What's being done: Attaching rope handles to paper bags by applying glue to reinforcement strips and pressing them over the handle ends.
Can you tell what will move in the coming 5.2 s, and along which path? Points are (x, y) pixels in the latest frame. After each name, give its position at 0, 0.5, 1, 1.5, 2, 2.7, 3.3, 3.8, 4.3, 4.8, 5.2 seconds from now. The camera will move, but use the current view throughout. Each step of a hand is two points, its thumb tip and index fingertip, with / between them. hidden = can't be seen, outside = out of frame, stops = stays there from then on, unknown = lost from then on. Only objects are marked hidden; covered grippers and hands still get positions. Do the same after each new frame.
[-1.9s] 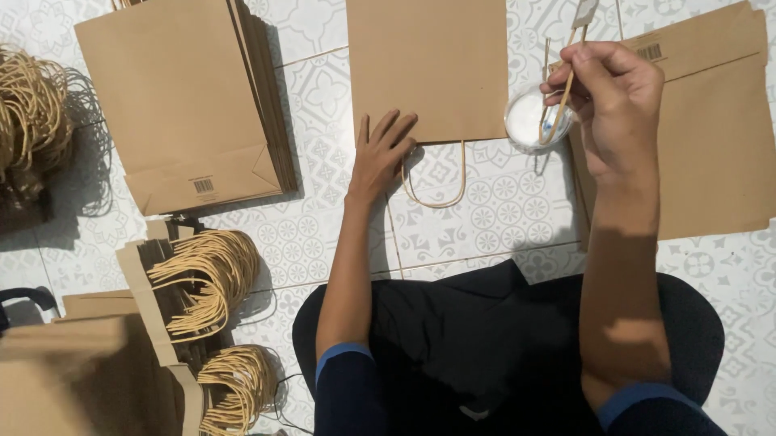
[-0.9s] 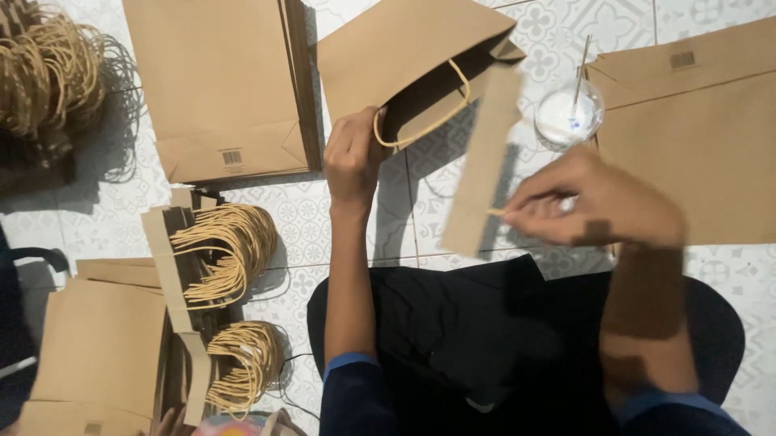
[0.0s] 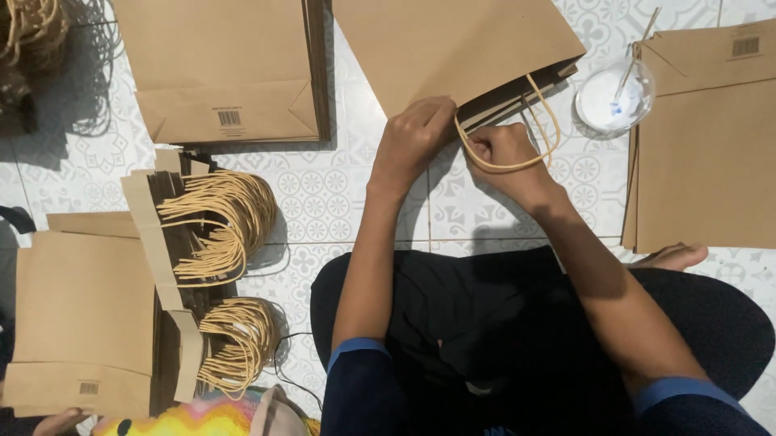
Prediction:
brown paper bag: (451, 42) (446, 48) (447, 48) (447, 46) (447, 46) (443, 42) (441, 40) (441, 38) (438, 41) (453, 46) (485, 57)
rope handle with reinforcement strip: (509, 131) (499, 141) (482, 150) (477, 149) (477, 148) (476, 148) (476, 147) (473, 148) (474, 147) (475, 154) (483, 183)
left hand: (451, 115)/(452, 104) (452, 120)/(451, 116) (436, 114)/(433, 115) (433, 111)/(431, 115) (433, 113)/(431, 116) (434, 113)/(434, 115) (435, 114)/(434, 114) (435, 129)/(438, 118) (438, 129)/(447, 114) (438, 136)/(438, 110) (436, 162)/(454, 128)
right hand: (477, 147)/(479, 161) (474, 151)/(470, 160) (519, 142)/(525, 133) (511, 142)/(520, 132) (520, 137)/(514, 131) (516, 137)/(513, 132) (511, 140)/(511, 130) (505, 127)/(510, 119) (506, 117)/(506, 111) (512, 132)/(508, 127) (491, 154)/(501, 144)

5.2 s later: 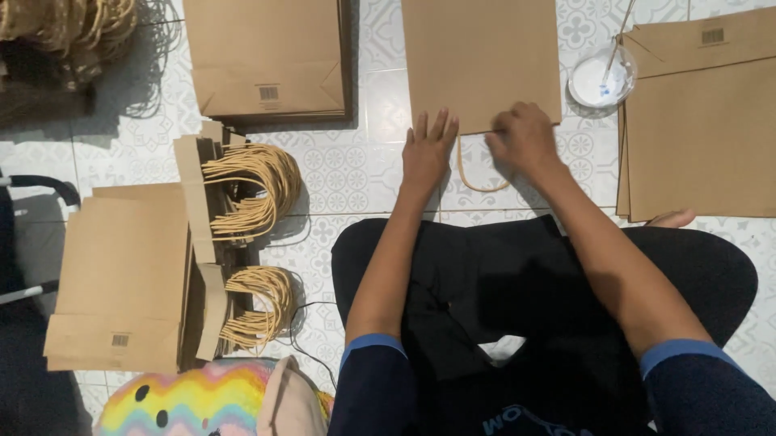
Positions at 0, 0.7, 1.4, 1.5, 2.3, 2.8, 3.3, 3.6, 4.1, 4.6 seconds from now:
brown paper bag: (481, 55) (488, 45) (496, 56) (496, 57) (467, 62) (467, 58) (468, 54) (467, 58) (478, 58) (483, 56)
left hand: (441, 151)/(457, 119) (458, 152)/(466, 112) (460, 145)/(465, 116) (461, 148)/(462, 116) (432, 166)/(447, 140) (445, 169)/(447, 126) (437, 160)/(449, 126) (440, 166)/(448, 127) (443, 156)/(441, 125) (452, 168)/(453, 126)
right hand: (490, 137)/(498, 128) (463, 156)/(472, 113) (468, 168)/(471, 122) (465, 172)/(469, 127) (452, 166)/(455, 137) (456, 153)/(451, 126) (457, 164)/(451, 129) (454, 160)/(449, 125) (494, 158)/(487, 127) (465, 163)/(453, 127)

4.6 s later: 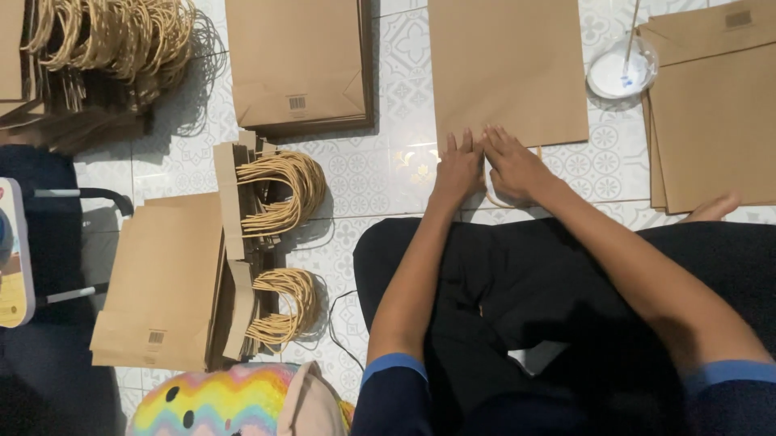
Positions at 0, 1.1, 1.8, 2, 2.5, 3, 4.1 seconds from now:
brown paper bag: (508, 70) (476, 75) (476, 79) (475, 76) (460, 77) (466, 76) (473, 82)
left hand: (481, 179)/(482, 139) (481, 172)/(497, 139) (486, 174)/(497, 139) (485, 166)/(484, 136) (457, 164)/(449, 145) (421, 143)/(393, 134) (365, 118)/(413, 107)
right hand: (494, 170)/(481, 137) (513, 152)/(507, 120) (507, 161)/(506, 130) (507, 166)/(507, 138) (528, 134)/(529, 130) (525, 118)/(546, 98) (572, 60)/(554, 59)

